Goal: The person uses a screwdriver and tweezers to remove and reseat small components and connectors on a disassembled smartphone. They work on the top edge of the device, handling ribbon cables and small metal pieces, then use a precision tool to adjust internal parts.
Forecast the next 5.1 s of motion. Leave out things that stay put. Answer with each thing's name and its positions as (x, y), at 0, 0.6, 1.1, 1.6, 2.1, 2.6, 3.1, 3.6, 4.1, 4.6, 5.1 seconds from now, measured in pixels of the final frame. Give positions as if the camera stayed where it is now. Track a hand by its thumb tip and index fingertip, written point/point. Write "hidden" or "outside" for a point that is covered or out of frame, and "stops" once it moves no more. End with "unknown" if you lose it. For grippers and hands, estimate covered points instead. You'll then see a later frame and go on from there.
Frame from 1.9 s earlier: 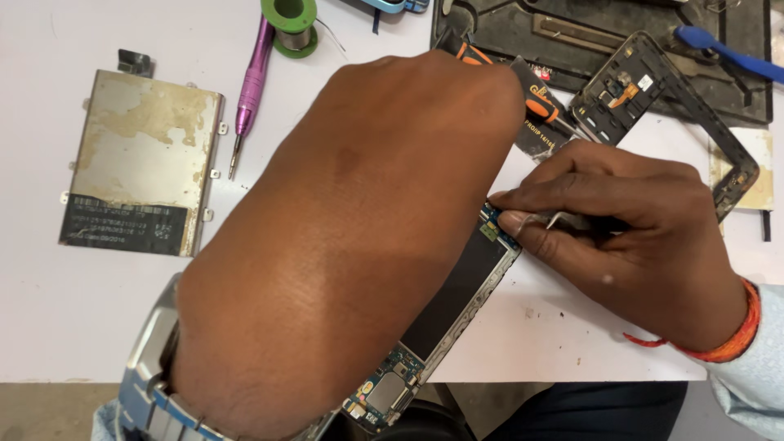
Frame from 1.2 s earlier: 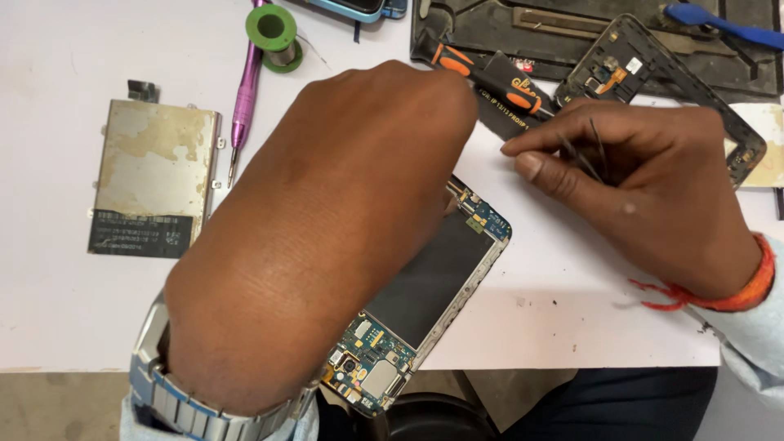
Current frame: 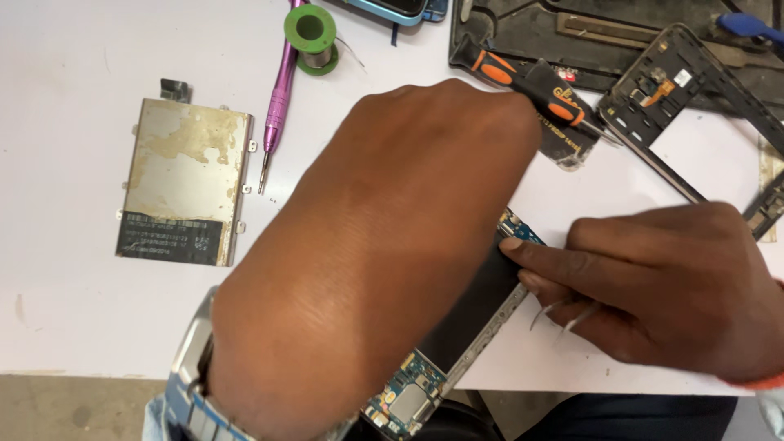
curved metal tweezers: (576, 311) (548, 331) (718, 194) (738, 150) (683, 202) (649, 231) stops
tiny black phone component: hidden hidden hidden hidden hidden hidden hidden hidden hidden (622, 130) (689, 145)
left hand: (497, 187)/(501, 161) (469, 211)/(489, 181) (456, 187)/(459, 189) (491, 213)/(471, 189) (478, 194)/(461, 189) (476, 206)/(468, 180) (472, 180)/(467, 178) (477, 182)/(472, 181) (461, 185)/(466, 175) (638, 157)/(598, 118) (732, 183)/(656, 177)
right hand: (536, 291)/(521, 247) (528, 304)/(520, 253) (633, 173)/(635, 146) (594, 168)/(623, 138) (600, 178)/(624, 153) (624, 73)/(649, 60) (608, 92)/(622, 71) (600, 100)/(613, 77) (601, 89)/(627, 76) (592, 158)/(626, 138) (643, 160)/(705, 140)

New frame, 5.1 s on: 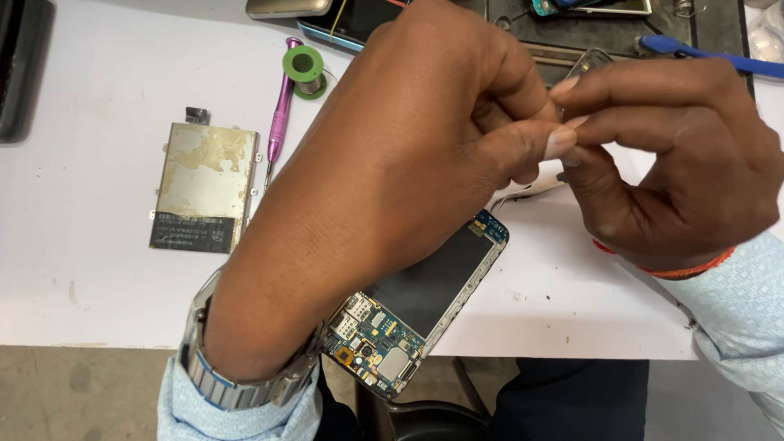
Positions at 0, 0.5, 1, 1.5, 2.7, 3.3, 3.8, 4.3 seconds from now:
tiny black phone component: (564, 120) (551, 146) hidden hidden (568, 139) (558, 115) (519, 145) (481, 192)
left hand: (573, 138)/(534, 141) (564, 165)/(521, 178) (507, 159)/(485, 162) (510, 135)/(506, 141) (584, 122)/(557, 146) (554, 125)/(510, 166) (477, 115)/(452, 120) (429, 198)/(412, 179)
right hand: (549, 138)/(585, 119) (550, 162)/(574, 147) (520, 150)/(531, 133) (556, 134)/(562, 108) (558, 150)/(592, 129) (556, 118)/(570, 109) (529, 146)/(532, 140) (495, 201)/(496, 187)

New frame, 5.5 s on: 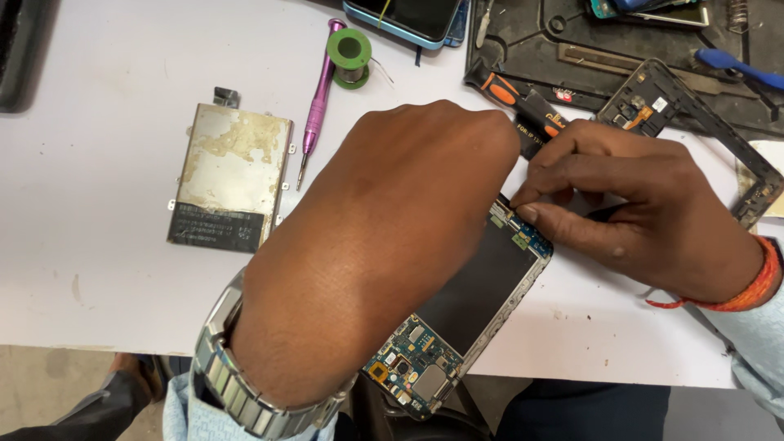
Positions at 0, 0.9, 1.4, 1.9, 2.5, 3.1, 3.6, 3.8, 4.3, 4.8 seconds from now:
left hand: (463, 186)/(466, 187) (471, 183)/(467, 181) (475, 184)/(471, 183) (483, 196)/(477, 187) (489, 203)/(480, 184) (479, 181)/(469, 179) stops
right hand: (533, 219)/(523, 196) (539, 215)/(529, 199) (528, 214)/(530, 200) (528, 216)/(534, 202) (525, 218)/(527, 197) (526, 209)/(516, 200) (531, 206)/(516, 198) (536, 205)/(522, 196) (531, 210)/(536, 198) (564, 182)/(547, 173)

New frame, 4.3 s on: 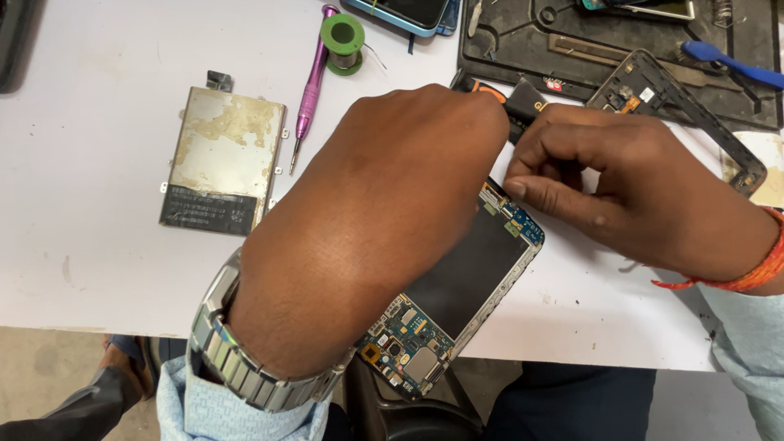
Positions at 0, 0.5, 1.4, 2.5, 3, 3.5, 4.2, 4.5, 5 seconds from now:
left hand: (464, 163)/(460, 158) (465, 164)/(461, 161) (464, 165)/(461, 161) (452, 170)/(450, 162) (448, 202)/(424, 185) (444, 177)/(437, 163) (444, 168)/(443, 159) (446, 168)/(445, 166) (451, 168)/(448, 165)
right hand: (520, 196)/(524, 184) (551, 167)/(535, 160) (544, 190)/(534, 177) (581, 132)/(579, 108) (547, 192)/(542, 173) (519, 203)/(521, 179) (522, 196)/(521, 187) (516, 203)/(512, 191) (515, 206)/(508, 192)

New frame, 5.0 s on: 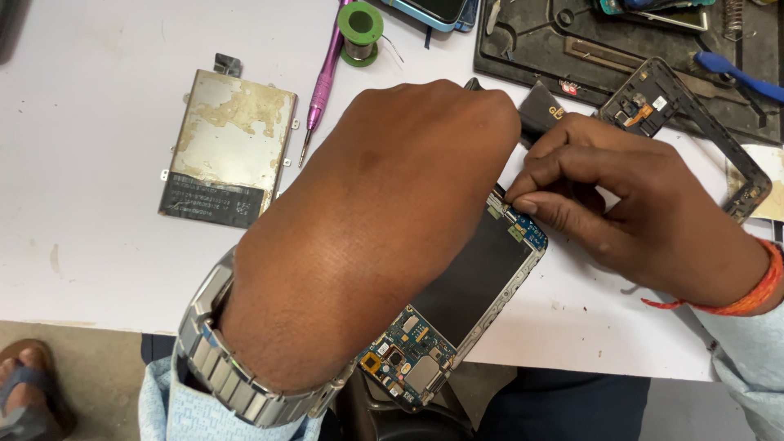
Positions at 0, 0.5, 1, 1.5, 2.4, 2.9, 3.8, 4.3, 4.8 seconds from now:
left hand: (470, 171)/(468, 167) (479, 178)/(471, 167) (476, 189)/(473, 173) (491, 181)/(477, 171) (492, 181)/(476, 166) (492, 178)/(476, 168) (479, 169)/(471, 165) stops
right hand: (527, 212)/(520, 198) (532, 211)/(521, 197) (535, 214)/(530, 200) (523, 208)/(534, 193) (520, 201)/(521, 188) (517, 198)/(518, 185) (525, 193)/(517, 183) (525, 200)/(522, 190) (530, 194)/(521, 187)

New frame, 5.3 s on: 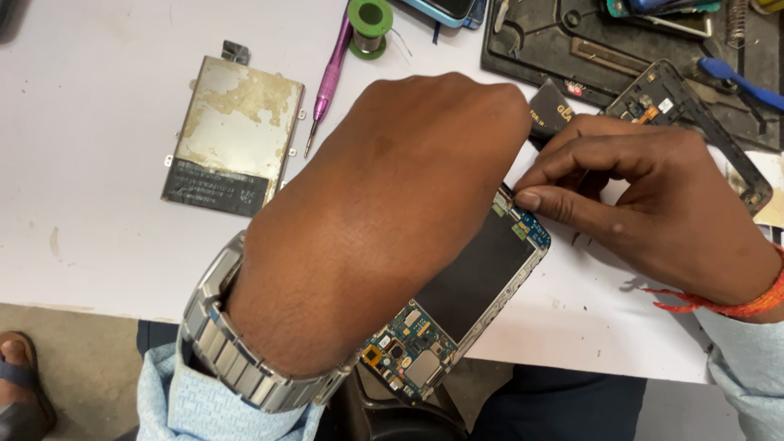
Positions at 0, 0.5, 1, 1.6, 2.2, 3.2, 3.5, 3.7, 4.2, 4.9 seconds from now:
left hand: (491, 167)/(484, 158) (484, 158)/(477, 157) (480, 163)/(480, 157) (481, 166)/(484, 159) (480, 167)/(478, 159) (465, 181)/(456, 166) (466, 188)/(447, 171) (464, 199)/(440, 182) (457, 182)/(438, 171) (459, 170)/(452, 159)
right hand: (531, 204)/(525, 194) (529, 198)/(524, 191) (558, 191)/(553, 167) (546, 208)/(548, 186) (554, 197)/(550, 171) (546, 214)/(544, 190) (545, 217)/(530, 195) (544, 219)/(535, 195) (542, 217)/(534, 195) (525, 201)/(541, 191)

